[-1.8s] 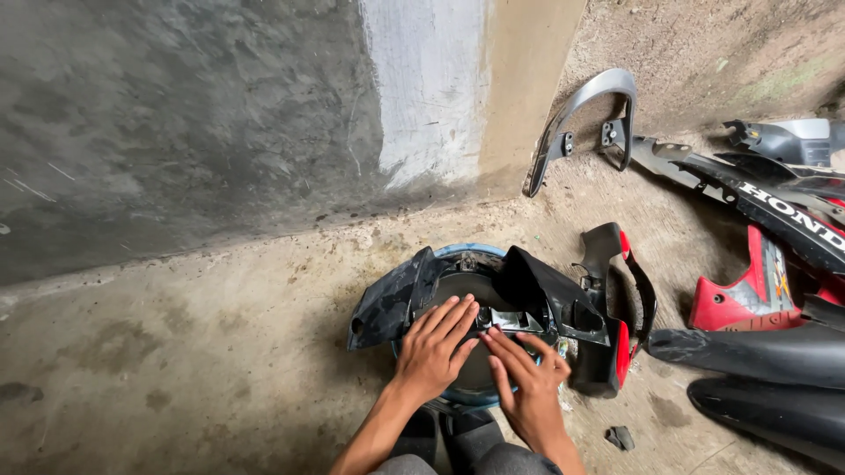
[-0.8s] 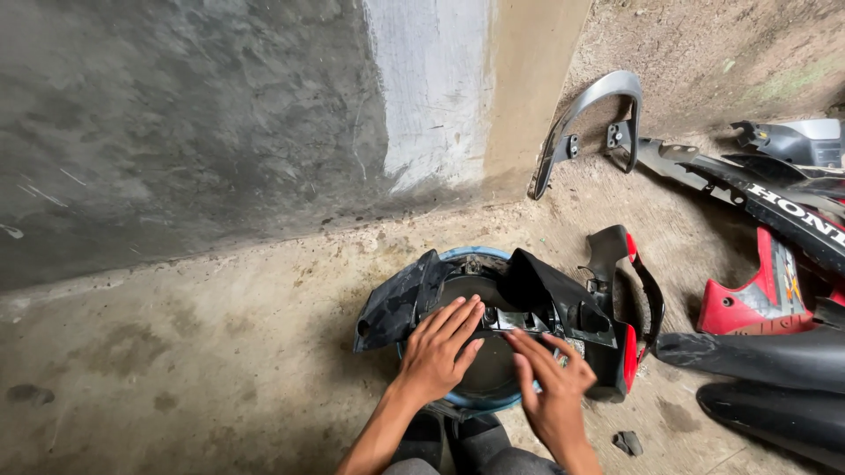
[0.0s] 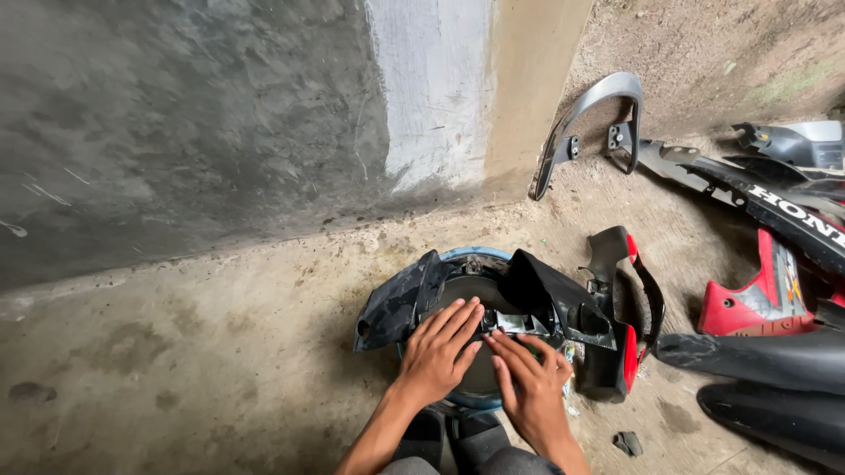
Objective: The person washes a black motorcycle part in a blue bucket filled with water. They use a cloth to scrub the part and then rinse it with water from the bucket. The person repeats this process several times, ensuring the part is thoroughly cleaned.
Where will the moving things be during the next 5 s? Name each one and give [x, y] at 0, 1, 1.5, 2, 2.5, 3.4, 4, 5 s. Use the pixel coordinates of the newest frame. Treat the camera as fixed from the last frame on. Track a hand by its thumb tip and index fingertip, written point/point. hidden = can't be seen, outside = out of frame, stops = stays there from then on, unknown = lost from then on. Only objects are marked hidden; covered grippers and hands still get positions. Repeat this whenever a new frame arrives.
small dark scrubbing cloth: [491, 332] [498, 334] [518, 336] [542, 336] [547, 335] [547, 334] [509, 332] [492, 332]
right hand: [493, 363]/[490, 336] [504, 362]/[499, 335] [522, 360]/[522, 337] [546, 360]/[542, 339] [551, 361]/[551, 341] [550, 357]/[546, 339] [511, 358]/[510, 332] [495, 359]/[493, 332]

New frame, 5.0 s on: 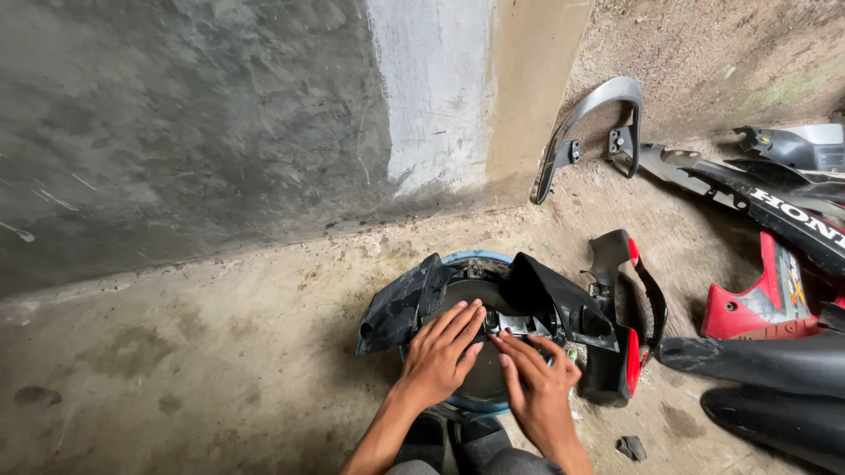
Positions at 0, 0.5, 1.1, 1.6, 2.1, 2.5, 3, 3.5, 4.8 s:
small dark scrubbing cloth: [496, 335] [498, 336] [549, 337] [545, 336] [546, 336] [553, 333] [542, 335] [534, 330] [548, 330]
right hand: [499, 362]/[497, 335] [504, 362]/[497, 336] [553, 359]/[549, 339] [550, 357]/[546, 339] [548, 357]/[547, 335] [558, 356]/[554, 338] [545, 355]/[542, 337] [537, 352]/[536, 331] [551, 353]/[549, 337]

